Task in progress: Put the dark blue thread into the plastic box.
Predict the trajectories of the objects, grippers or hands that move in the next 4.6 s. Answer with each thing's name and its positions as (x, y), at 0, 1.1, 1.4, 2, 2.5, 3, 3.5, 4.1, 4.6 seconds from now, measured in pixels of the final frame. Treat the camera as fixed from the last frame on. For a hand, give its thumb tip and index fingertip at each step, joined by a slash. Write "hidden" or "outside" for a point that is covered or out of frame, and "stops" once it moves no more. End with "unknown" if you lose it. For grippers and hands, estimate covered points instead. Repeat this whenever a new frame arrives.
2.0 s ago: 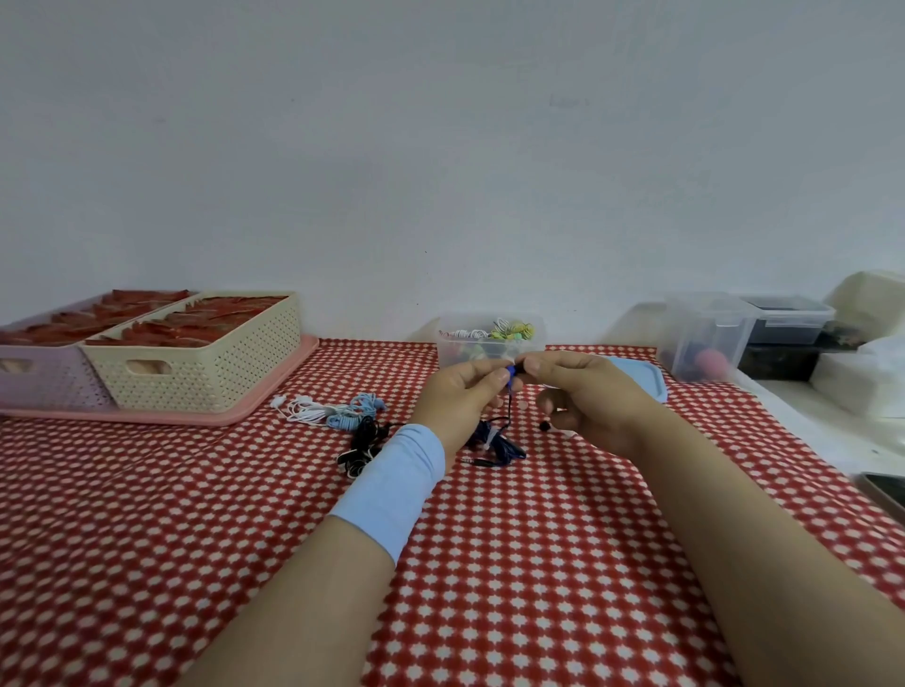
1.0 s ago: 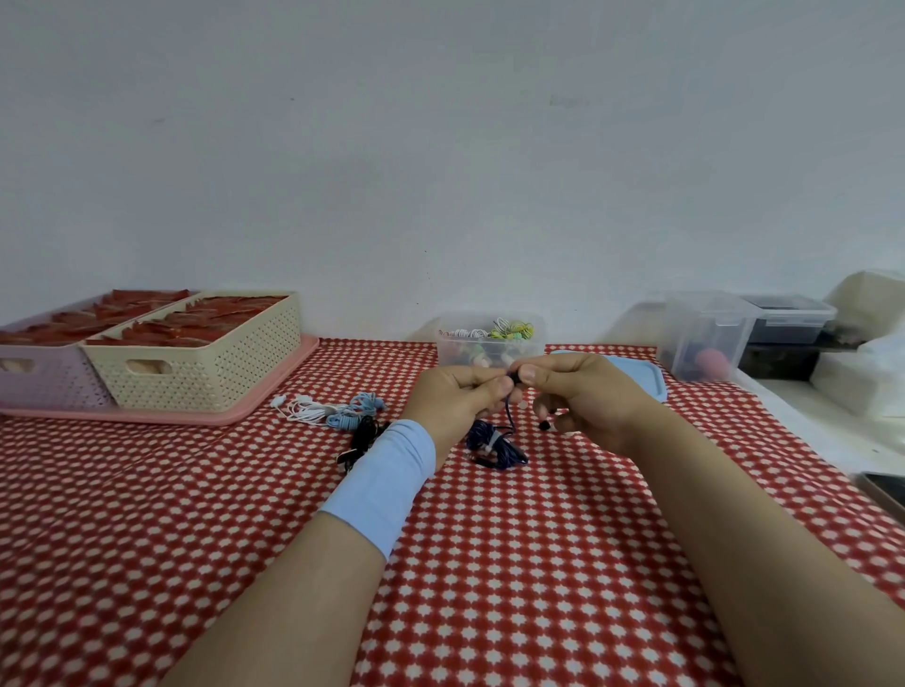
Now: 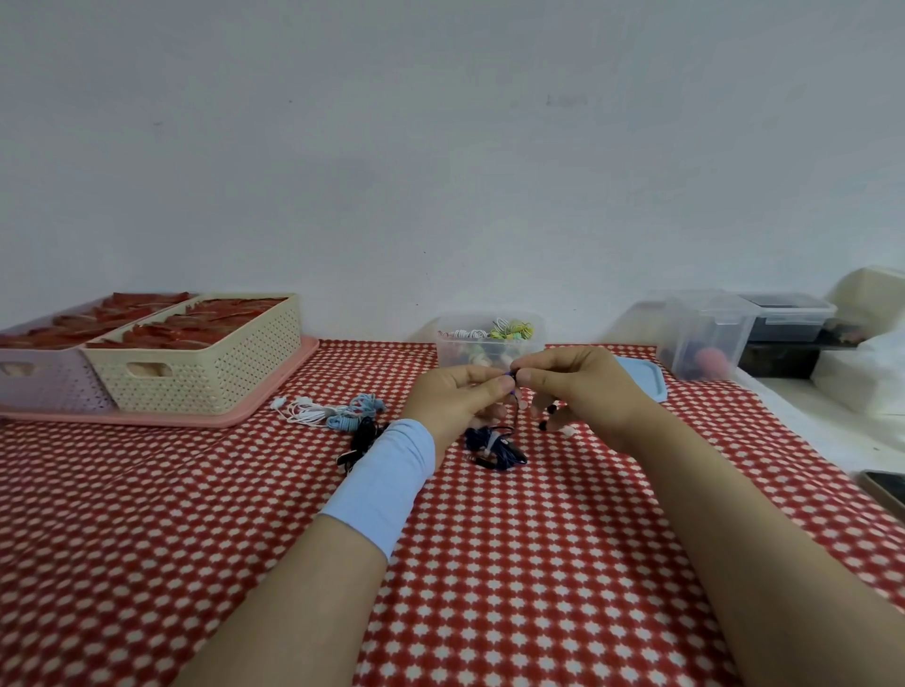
dark blue bundled earphone cord: (495, 449) (497, 444) (497, 444) (496, 442) (496, 442) (497, 443) (494, 432) (483, 304) (473, 334)
left hand: (510, 383)/(513, 378) (503, 384)/(507, 370) (509, 392)/(512, 378) (502, 396)/(507, 382) (500, 387)/(497, 377) (499, 384)/(493, 373) (477, 398)/(486, 377) (463, 293)/(467, 284) (458, 321)/(459, 312)
right hand: (519, 376)/(511, 372) (526, 365)/(506, 373) (520, 391)/(511, 390) (512, 392)/(504, 391) (519, 370)/(506, 376) (513, 369)/(502, 366) (499, 440)/(502, 434) (504, 312)/(502, 294) (482, 327)/(495, 334)

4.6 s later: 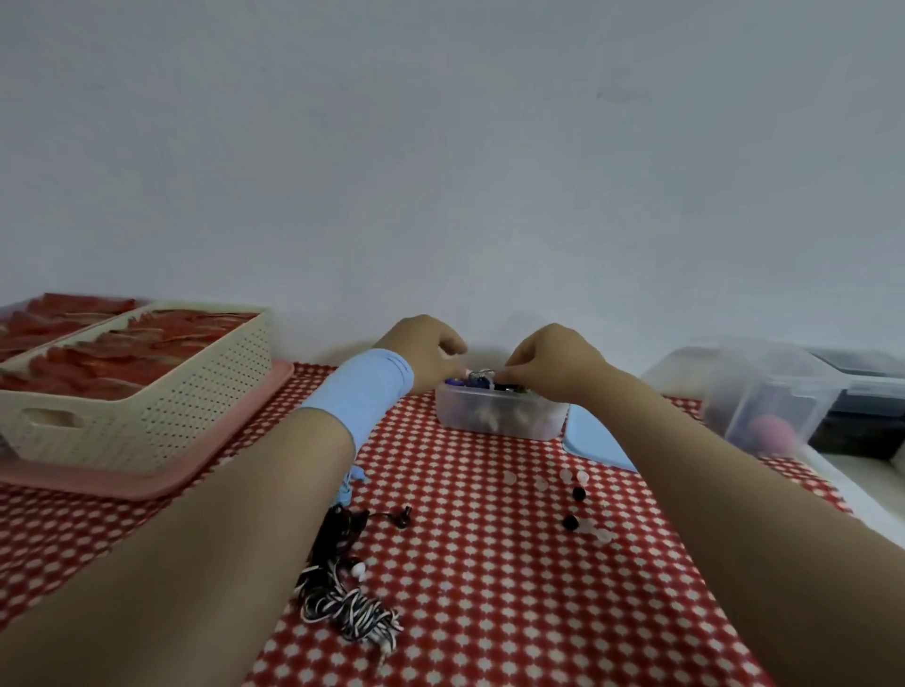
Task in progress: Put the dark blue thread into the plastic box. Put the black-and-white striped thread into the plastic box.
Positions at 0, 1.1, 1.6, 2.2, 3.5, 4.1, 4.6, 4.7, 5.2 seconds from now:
black-and-white striped bundled earphone cord: (353, 612) (353, 612) (353, 612) (346, 581) (480, 501) (503, 503) (504, 507) (494, 528) (515, 515)
black bundled earphone cord: (337, 535) (337, 535) (337, 535) (327, 505) (315, 543) stops
left hand: (464, 365)/(465, 350) (465, 385)/(474, 372) (348, 484)/(341, 475) (326, 521)/(319, 474) (481, 487)/(465, 469) (500, 538)/(510, 527) (513, 545)/(525, 531) (518, 516)/(530, 505) (510, 480)/(526, 469)
right hand: (493, 374)/(508, 382) (500, 364)/(512, 382) (358, 547)/(349, 507) (333, 636)/(354, 592) (586, 485)/(576, 490) (554, 530)/(548, 507) (555, 528)/(579, 551) (551, 539)/(559, 536) (549, 475)/(539, 477)

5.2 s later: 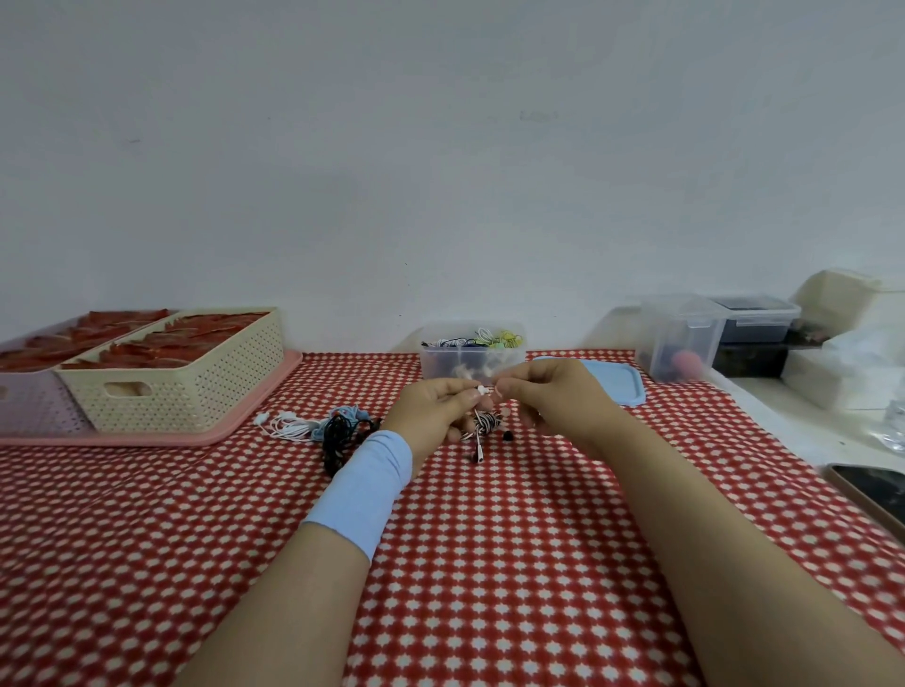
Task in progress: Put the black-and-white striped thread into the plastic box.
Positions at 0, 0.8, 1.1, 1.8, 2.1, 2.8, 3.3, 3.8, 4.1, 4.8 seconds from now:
black-and-white striped bundled earphone cord: (484, 425) (490, 432) (494, 430) (490, 441) (496, 446) (497, 452) (495, 439) (495, 440) (498, 442) (497, 447)
left hand: (475, 394)/(486, 386) (479, 396)/(489, 388) (481, 395)/(491, 390) (478, 400)/(487, 393) (485, 403)/(494, 396) (490, 404)/(495, 396) (484, 399)/(487, 389) (483, 400)/(485, 387) (477, 398)/(482, 385) (481, 404)/(491, 393)
right hand: (501, 385)/(495, 388) (492, 385)/(478, 386) (494, 382)/(477, 384) (492, 393)/(483, 394) (498, 399)/(483, 396) (497, 403)/(486, 404) (492, 393)/(489, 387) (492, 396)/(490, 392) (497, 389)/(486, 392) (496, 389)/(486, 396)

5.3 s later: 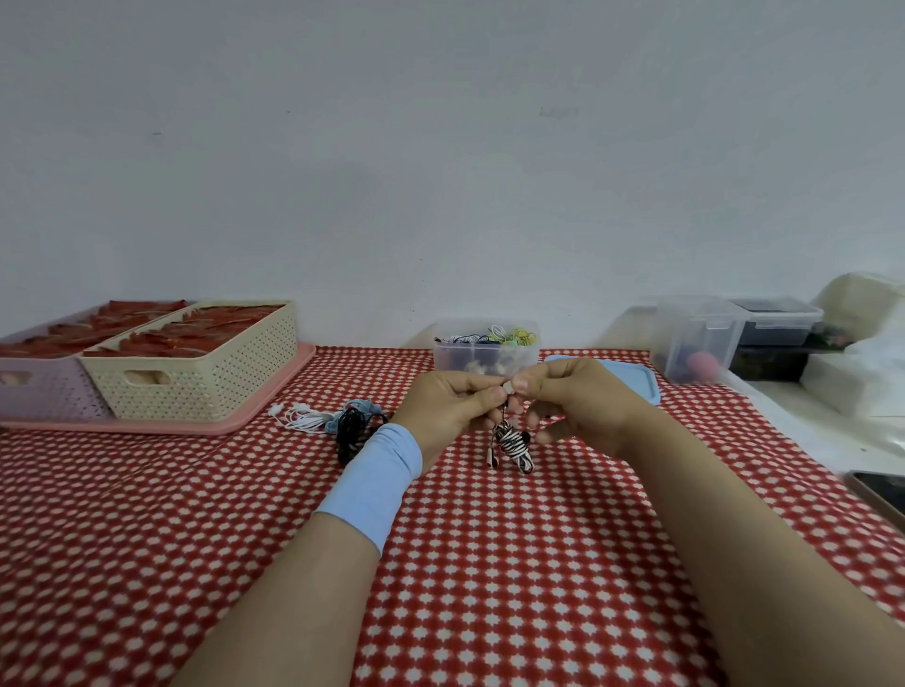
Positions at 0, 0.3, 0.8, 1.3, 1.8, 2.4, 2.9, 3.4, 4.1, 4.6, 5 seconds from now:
black-and-white striped bundled earphone cord: (513, 445) (503, 442) (499, 443) (499, 442) (496, 439) (497, 441) (495, 441) (493, 441) (491, 445) (487, 450) (492, 443)
left hand: (501, 396)/(514, 386) (500, 386)/(507, 376) (499, 386)/(500, 385) (499, 402)/(501, 388) (495, 383)/(503, 356) (497, 416)/(498, 391) (483, 412)/(484, 392) (473, 425)/(473, 417) (474, 411)/(474, 431) (478, 427)/(479, 411) (485, 425)/(482, 393)
right hand: (510, 384)/(507, 394) (513, 375)/(503, 378) (508, 398)/(503, 382) (506, 395)/(504, 383) (539, 362)/(529, 364) (552, 398)/(541, 392) (548, 389)/(534, 387) (510, 398)/(507, 392) (497, 418)/(492, 422) (493, 416)/(489, 422) (496, 408)/(493, 411)

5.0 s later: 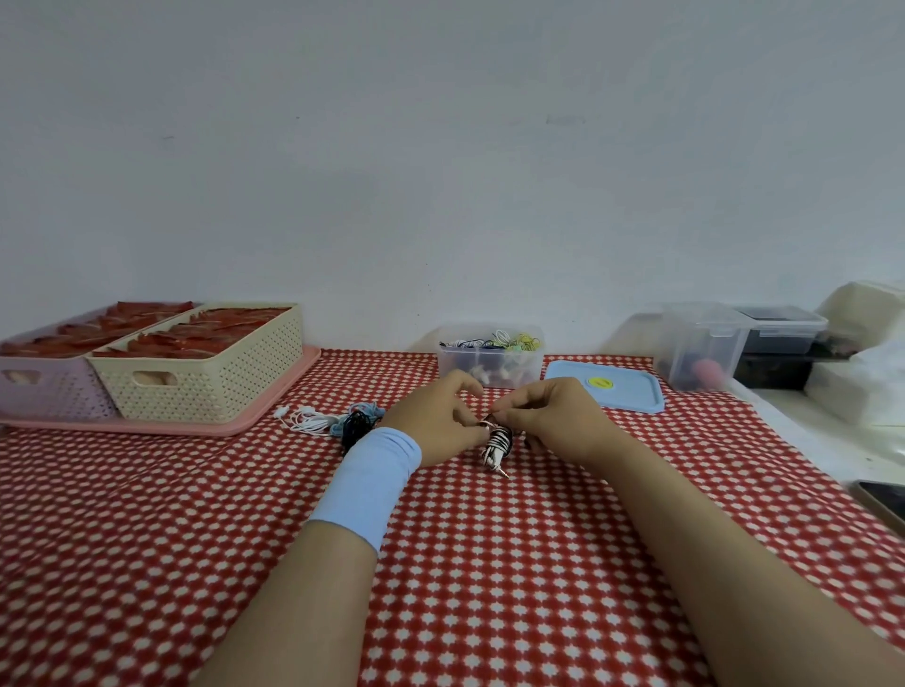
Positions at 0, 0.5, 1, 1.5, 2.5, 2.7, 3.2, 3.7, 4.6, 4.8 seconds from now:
black-and-white striped bundled earphone cord: (496, 448) (494, 429) (493, 432) (501, 430) (504, 442) stops
left hand: (489, 429)/(486, 397) (483, 414)/(496, 378) (486, 408)/(494, 395) (482, 391)/(492, 386) (494, 389)/(502, 382) (496, 393)/(505, 385) (500, 405)/(508, 397) (495, 400)/(499, 392) stops
right hand: (500, 413)/(497, 415) (503, 398)/(500, 398) (503, 399)/(496, 398) (510, 388)/(506, 384) (510, 387)/(495, 380) (509, 392)/(492, 385) (510, 406)/(498, 403) (507, 396)/(498, 398) stops

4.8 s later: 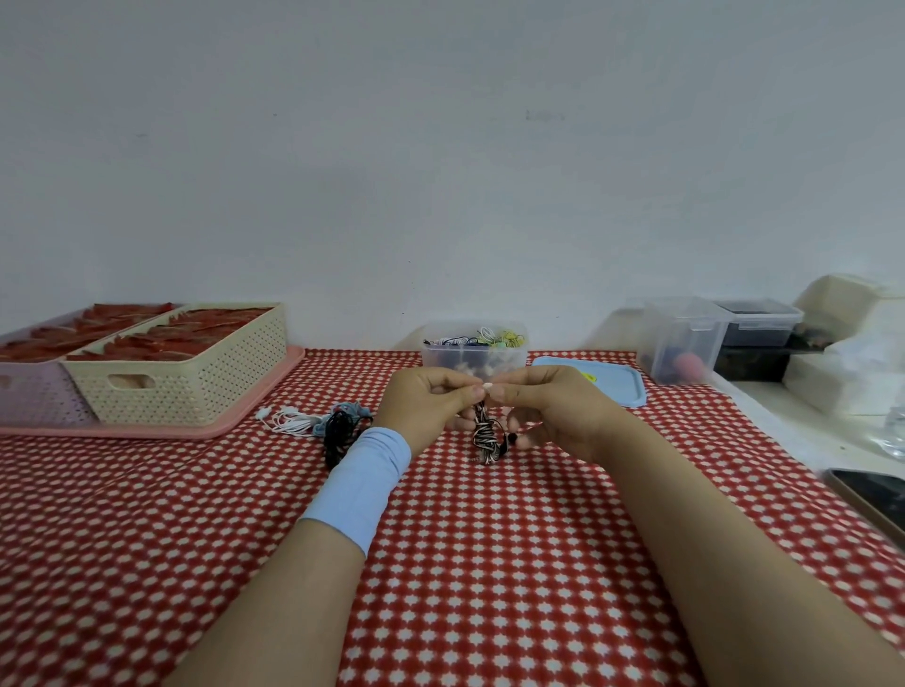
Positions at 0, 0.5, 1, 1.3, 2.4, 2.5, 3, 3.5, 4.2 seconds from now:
black-and-white striped bundled earphone cord: (486, 439) (486, 438) (491, 442) (493, 442) (490, 458) (491, 455) (488, 445) (465, 430) (487, 327)
left hand: (482, 394)/(483, 386) (481, 397)/(481, 385) (483, 399)/(489, 394) (483, 398)/(490, 395) (487, 405)/(496, 401) (484, 403)/(494, 400) (478, 395)/(485, 371) (468, 396)/(467, 379) (457, 327)/(461, 319)
right hand: (490, 391)/(484, 394) (489, 395)/(487, 386) (490, 395)/(486, 386) (490, 397)/(483, 387) (489, 397)/(474, 398) (486, 396)/(475, 397) (500, 395)/(484, 390) (446, 449)/(478, 456) (493, 347)/(496, 330)

